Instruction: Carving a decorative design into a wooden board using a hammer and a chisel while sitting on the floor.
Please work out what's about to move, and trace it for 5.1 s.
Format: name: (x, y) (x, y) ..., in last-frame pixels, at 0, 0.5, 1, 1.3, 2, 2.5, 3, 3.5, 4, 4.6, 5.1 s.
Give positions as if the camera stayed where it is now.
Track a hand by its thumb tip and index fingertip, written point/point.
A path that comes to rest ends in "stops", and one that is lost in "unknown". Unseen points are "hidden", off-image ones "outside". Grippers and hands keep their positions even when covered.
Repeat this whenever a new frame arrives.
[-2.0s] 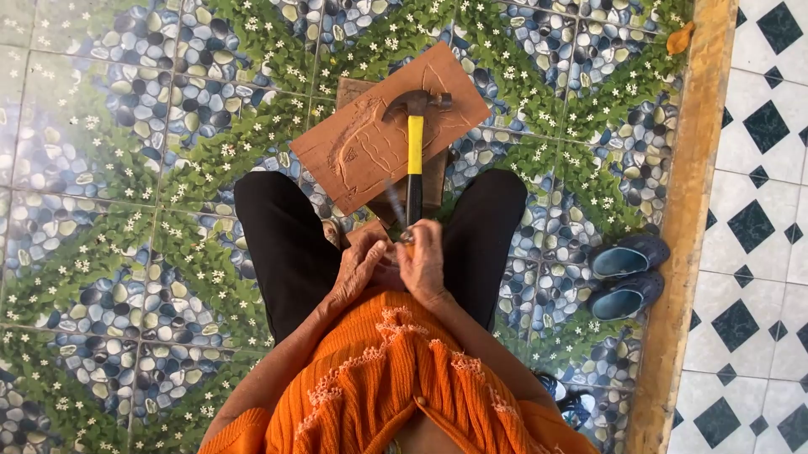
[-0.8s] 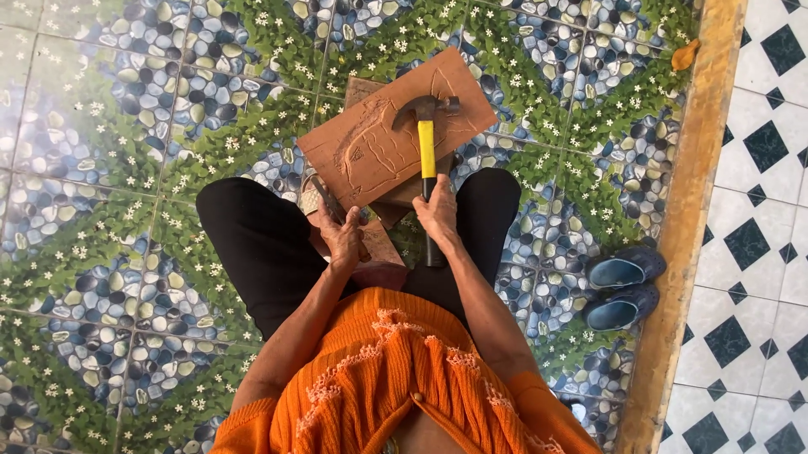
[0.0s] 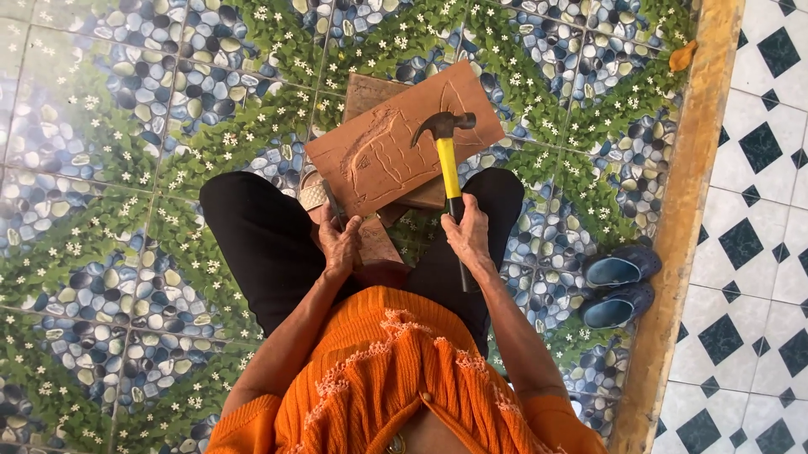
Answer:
claw hammer with yellow and black handle: (452, 187) (443, 186) (442, 187) (453, 180) (452, 179) (453, 179) (447, 178) (454, 173) (475, 170) (495, 178) (499, 177)
chisel with wooden handle: (338, 218) (341, 257) (352, 254) (379, 259) (396, 268) (309, 225) (299, 187) (310, 186) (301, 179) (257, 173) (327, 201)
left hand: (357, 217)/(333, 198) (340, 249)/(344, 233) (340, 241)/(341, 232) (366, 244)/(365, 243) (393, 273)/(401, 249) (333, 216)/(334, 219) (317, 180)/(312, 173) (330, 183)/(320, 174) (316, 176)/(310, 167) (271, 158)/(262, 162) (352, 194)/(319, 179)
right hand: (449, 216)/(460, 198) (441, 211)/(455, 193) (446, 218)/(457, 191) (456, 204)/(468, 181) (390, 273)/(399, 261) (459, 207)/(471, 189) (444, 188)/(460, 179) (449, 185)/(465, 178) (468, 181)/(482, 179) (486, 186)/(500, 186) (490, 186)/(503, 186)

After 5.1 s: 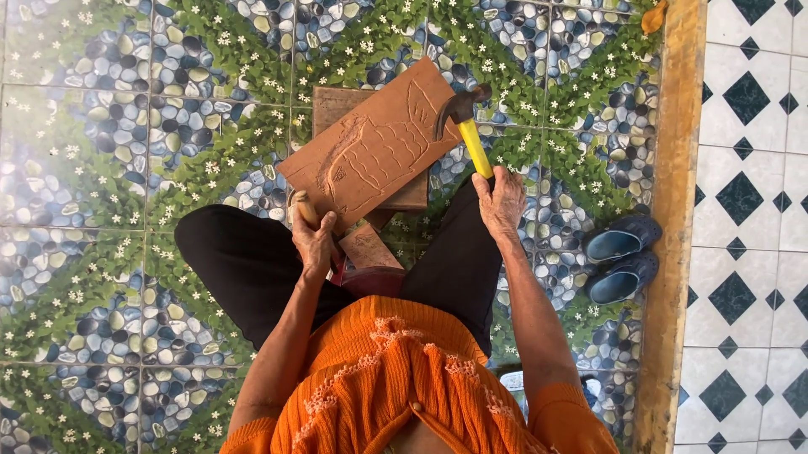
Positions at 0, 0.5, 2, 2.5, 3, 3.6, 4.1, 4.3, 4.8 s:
claw hammer with yellow and black handle: (482, 166) (480, 166) (502, 119) (529, 149) (529, 165) (537, 172) (545, 176) (536, 198) (540, 208)
chisel with wooden handle: (312, 218) (318, 206) (303, 164) (321, 146) (327, 138) (333, 169) (329, 175) (333, 175) (329, 166)
wooden board with fish carving: (376, 144) (387, 143) (392, 141) (412, 146) (415, 155) (423, 152) (428, 156) (429, 170) (433, 179)
left hand: (335, 208)/(302, 197) (337, 203)/(308, 178) (318, 169)/(308, 170) (335, 157)/(323, 152) (341, 148)/(335, 140) (355, 178)/(357, 162) (350, 192)/(350, 162) (351, 192)/(349, 163) (353, 183)/(349, 162)
right hand: (474, 177)/(490, 175) (472, 177)/(487, 175) (482, 131)/(491, 131) (504, 157)/(512, 159) (506, 169)/(512, 172) (510, 175)/(517, 176) (520, 181)/(530, 182) (510, 203)/(519, 205) (516, 214)/(527, 217)

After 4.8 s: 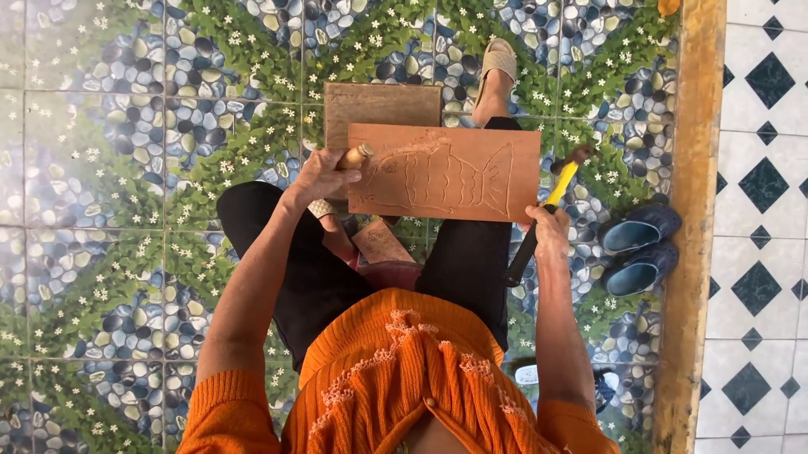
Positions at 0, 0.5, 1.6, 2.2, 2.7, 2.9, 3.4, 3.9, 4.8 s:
claw hammer with yellow and black handle: (553, 199) (543, 182) (547, 160) (547, 176) stops
chisel with wooden handle: (338, 161) (297, 131) (328, 126) (324, 127) (339, 135) (335, 135) (339, 139) (338, 141) (297, 152)
wooden board with fish carving: (443, 173) (436, 167) (435, 158) (434, 166) stops
left hand: (364, 178)/(359, 157) (312, 116)/(312, 120) (333, 116)/(335, 117) (327, 131)/(332, 106) (362, 136)/(345, 123) (353, 134)/(338, 125) (360, 136)/(344, 130) (362, 136)/(343, 134) (282, 144)/(281, 146)
right hand: (528, 205)/(539, 208) (519, 195)/(530, 190) (522, 172)/(533, 167) (518, 186)/(530, 178) stops

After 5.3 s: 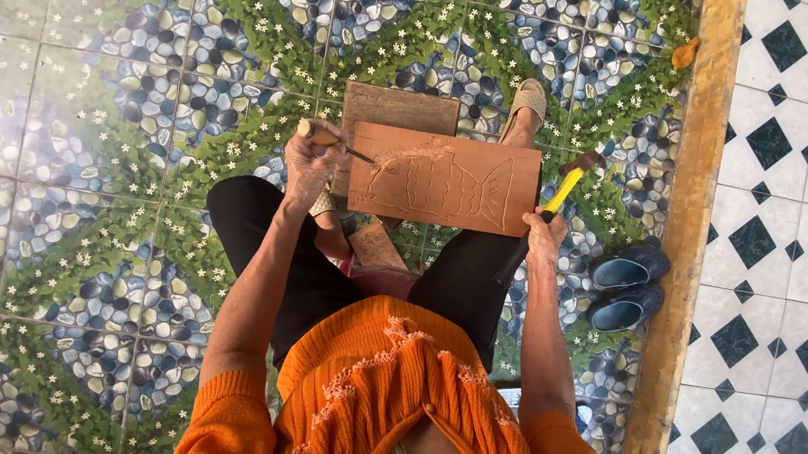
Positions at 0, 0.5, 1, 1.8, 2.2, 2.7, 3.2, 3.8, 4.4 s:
claw hammer with yellow and black handle: (552, 207) (554, 202) (554, 203) (556, 199) (553, 200) (553, 199) (541, 178) (396, 142) (407, 124)
chisel with wooden handle: (335, 143) (325, 151) (324, 141) (331, 138) (331, 138) (333, 137) (336, 134) (346, 134) (351, 136)
left hand: (344, 142)/(337, 133) (328, 152)/(316, 139) (323, 138)/(311, 127) (336, 137)/(324, 121) (336, 136)/(325, 122) (340, 135)/(329, 121) (345, 133)/(335, 120) (357, 132)/(353, 123) (361, 139)/(358, 131)
right hand: (524, 214)/(535, 209) (526, 212)/(537, 206) (526, 212)/(537, 207) (528, 209)/(539, 204) (526, 213)/(537, 206) (526, 213)/(538, 206) (519, 182)/(525, 180) (387, 155)/(399, 155) (396, 135)/(412, 145)

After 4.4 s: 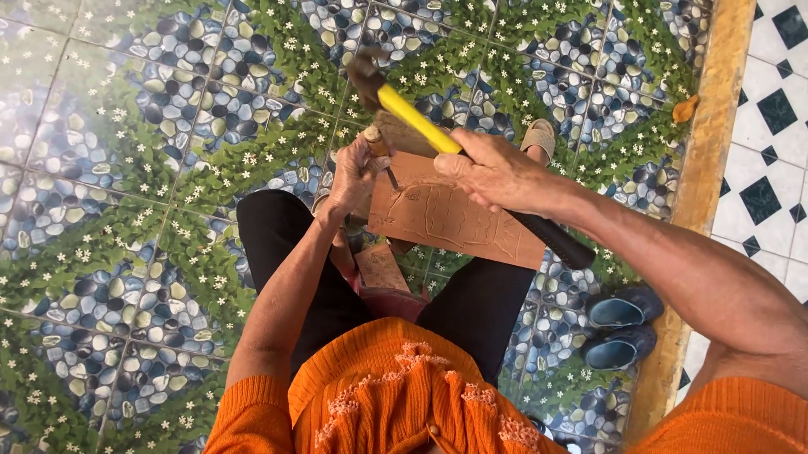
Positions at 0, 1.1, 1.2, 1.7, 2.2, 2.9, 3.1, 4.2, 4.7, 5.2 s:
claw hammer with yellow and black handle: (448, 146) (466, 160) (465, 163) (456, 163) (472, 138) (538, 186) (558, 215) (546, 188) (556, 167) (469, 169)
chisel with wooden handle: (381, 155) (376, 155) (376, 156) (381, 157) (389, 161) (344, 165) (332, 178) (357, 177) (386, 143) (359, 149)
wooden board with fish carving: (460, 211) (460, 211) (460, 211) (460, 211) (460, 211) (460, 211) (460, 211) (448, 181) stops
left hand: (390, 158)/(389, 151) (386, 151)/(385, 142) (387, 152)/(385, 143) (396, 157)/(396, 155) (410, 163)/(402, 166) (365, 151)/(359, 157) (346, 169)/(343, 168) (366, 161)/(366, 165) (402, 132)/(397, 135) (372, 137)/(368, 144)
right hand: (440, 155)/(448, 166) (455, 175)/(460, 177) (451, 177)/(456, 179) (448, 178)/(451, 178) (465, 145)/(470, 147) (513, 184)/(527, 183) (536, 217)/(551, 214) (527, 186)/(538, 187) (541, 167)/(536, 161) (446, 172)/(446, 157)

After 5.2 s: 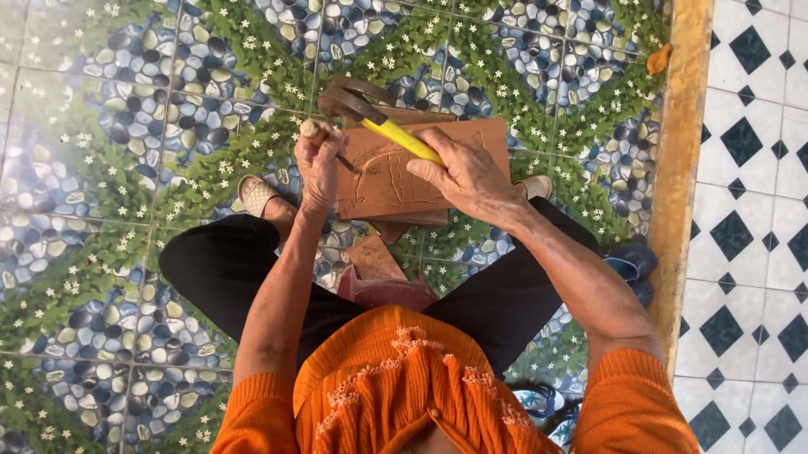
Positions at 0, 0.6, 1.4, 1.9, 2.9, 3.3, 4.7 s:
claw hammer with yellow and black handle: (433, 156) (408, 153) (414, 136) (436, 154) (417, 141) (424, 127) (384, 109)
chisel with wooden handle: (326, 144) (333, 147) (336, 147) (334, 154) (340, 152) (341, 142) (331, 155)
left hand: (338, 130)/(334, 138) (356, 138)/(342, 157) (347, 132)/(343, 138) (342, 136)/(326, 129) (347, 127)/(342, 134) (363, 136)/(352, 143) (345, 141)/(339, 152)
right hand: (408, 162)/(409, 146) (396, 156)/(402, 151) (391, 145)/(390, 133) (415, 160)/(419, 157) (378, 143)/(395, 147) (372, 119)/(400, 115) (355, 119)/(381, 101)

